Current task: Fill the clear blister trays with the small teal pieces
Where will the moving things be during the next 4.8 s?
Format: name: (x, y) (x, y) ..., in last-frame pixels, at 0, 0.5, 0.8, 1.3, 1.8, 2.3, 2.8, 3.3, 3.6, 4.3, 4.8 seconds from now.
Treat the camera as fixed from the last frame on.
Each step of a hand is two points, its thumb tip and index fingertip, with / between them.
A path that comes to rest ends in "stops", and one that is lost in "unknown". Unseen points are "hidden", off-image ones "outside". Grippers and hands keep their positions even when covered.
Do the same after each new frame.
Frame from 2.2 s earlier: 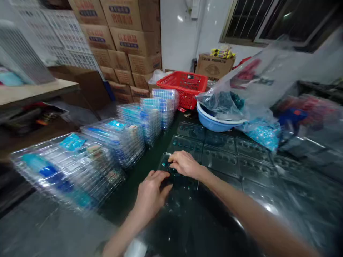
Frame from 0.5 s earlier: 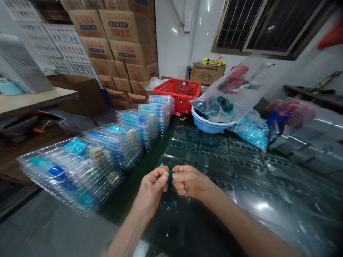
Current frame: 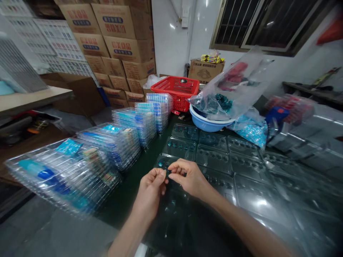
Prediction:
small teal piece: (168, 172) (171, 164) hidden hidden hidden hidden hidden hidden hidden hidden hidden
small teal piece: hidden hidden hidden (160, 173) (172, 173) (176, 176) (173, 194) (190, 183) (179, 193) (183, 172) hidden
left hand: (166, 170)/(168, 177) (155, 173)/(154, 172) (163, 179)/(165, 175) (166, 174)/(168, 169) (172, 171)/(172, 168) (173, 179)/(174, 173) (173, 189)/(175, 195) (160, 208)/(165, 205) (174, 200)/(180, 191) (169, 183)/(169, 180) (177, 185)/(175, 173)
right hand: (172, 176)/(169, 171) (172, 164)/(171, 162) (168, 165)/(168, 163) (171, 162)/(167, 159) (176, 176)/(172, 168) (178, 180)/(177, 176) (177, 197)/(181, 197) (190, 188)/(193, 189) (181, 201)/(181, 195) (184, 177)/(181, 172) (176, 166)/(176, 167)

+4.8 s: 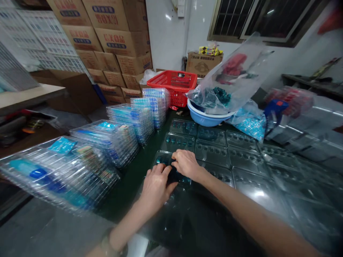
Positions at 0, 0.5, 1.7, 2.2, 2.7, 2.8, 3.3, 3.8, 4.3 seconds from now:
small teal piece: hidden hidden hidden (164, 171) (168, 200) (170, 199) (175, 194) (184, 163) hidden
left hand: (175, 180)/(173, 169) (172, 181)/(179, 176) (167, 170)/(167, 172) (165, 178)/(167, 170) (165, 202)/(170, 206) (167, 201)/(170, 202) (171, 191)/(172, 203) (169, 169)/(173, 166) (176, 184)/(181, 180)
right hand: (174, 162)/(174, 163) (173, 160)/(171, 157) (176, 161)/(175, 159) (171, 171)/(168, 173) (172, 198)/(169, 206) (174, 199)/(171, 205) (179, 198)/(173, 199) (184, 166)/(182, 164) (178, 160)/(176, 156)

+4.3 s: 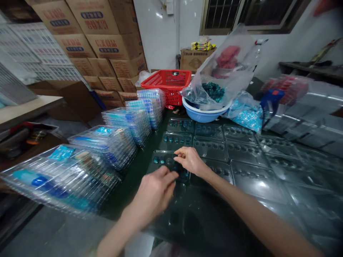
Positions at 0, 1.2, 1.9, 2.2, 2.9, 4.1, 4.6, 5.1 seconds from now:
small teal piece: hidden hidden (168, 174) (169, 174) (187, 161) hidden hidden hidden
left hand: (173, 182)/(179, 177) (152, 196)/(149, 202) (168, 179)/(167, 179) (171, 178)/(172, 176) (170, 174)/(173, 173) (156, 187)/(158, 180) (156, 184)/(156, 180) (160, 189)/(161, 185)
right hand: (176, 158)/(174, 154) (179, 171)/(177, 173) (171, 182)/(172, 176) (173, 179)/(174, 180) (186, 165)/(185, 161) (165, 190)/(158, 178) (167, 184)/(165, 189) (163, 183)/(162, 185)

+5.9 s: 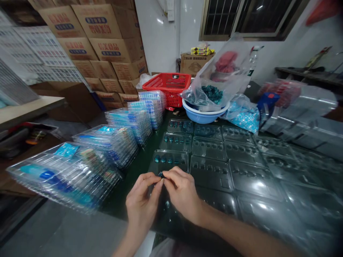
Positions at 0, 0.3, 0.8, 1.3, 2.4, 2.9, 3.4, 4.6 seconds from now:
small teal piece: (161, 175) (161, 176) (171, 183) (187, 162) hidden hidden hidden hidden
small teal piece: hidden hidden hidden hidden (173, 186) (188, 163) hidden hidden
left hand: (161, 184)/(161, 181) (162, 184)/(160, 182) (165, 189)/(166, 191) (162, 199)/(161, 205) (170, 181)/(172, 181) (173, 181)/(178, 181) (171, 177)/(175, 176) (173, 178)/(175, 189)
right hand: (167, 178)/(160, 176) (167, 179)/(162, 183) (175, 185)/(177, 186) (188, 166)/(191, 166) (178, 182)/(179, 177) (188, 168)/(186, 164) (182, 162)/(182, 161) (177, 176)/(173, 178)

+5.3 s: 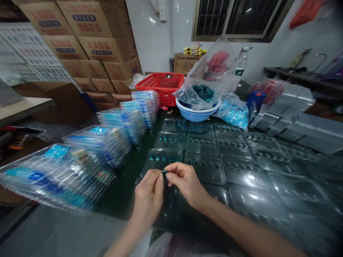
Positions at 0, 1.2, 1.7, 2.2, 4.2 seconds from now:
small teal piece: hidden (137, 174) (167, 182) (176, 177) hidden
left hand: (164, 177)/(169, 180) (138, 177)/(138, 177) (166, 183)/(167, 192) (174, 184)/(179, 179) unknown
right hand: (168, 174)/(165, 172) (178, 185)/(176, 187) (174, 186)/(167, 179) (181, 180)/(178, 179) (208, 141)/(205, 141)

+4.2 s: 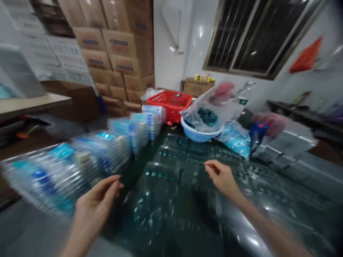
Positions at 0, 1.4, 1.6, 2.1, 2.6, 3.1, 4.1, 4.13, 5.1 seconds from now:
small teal piece: hidden (171, 200) (172, 201) (182, 196) (184, 186) (199, 177) hidden hidden hidden
right hand: (207, 167)/(204, 166) (175, 197)/(171, 205) (176, 197)/(172, 203) (187, 195)/(186, 200) (191, 186)/(189, 192) (205, 180)/(201, 176) (196, 147)/(198, 148) (196, 147)/(198, 148) (182, 181)/(179, 176)

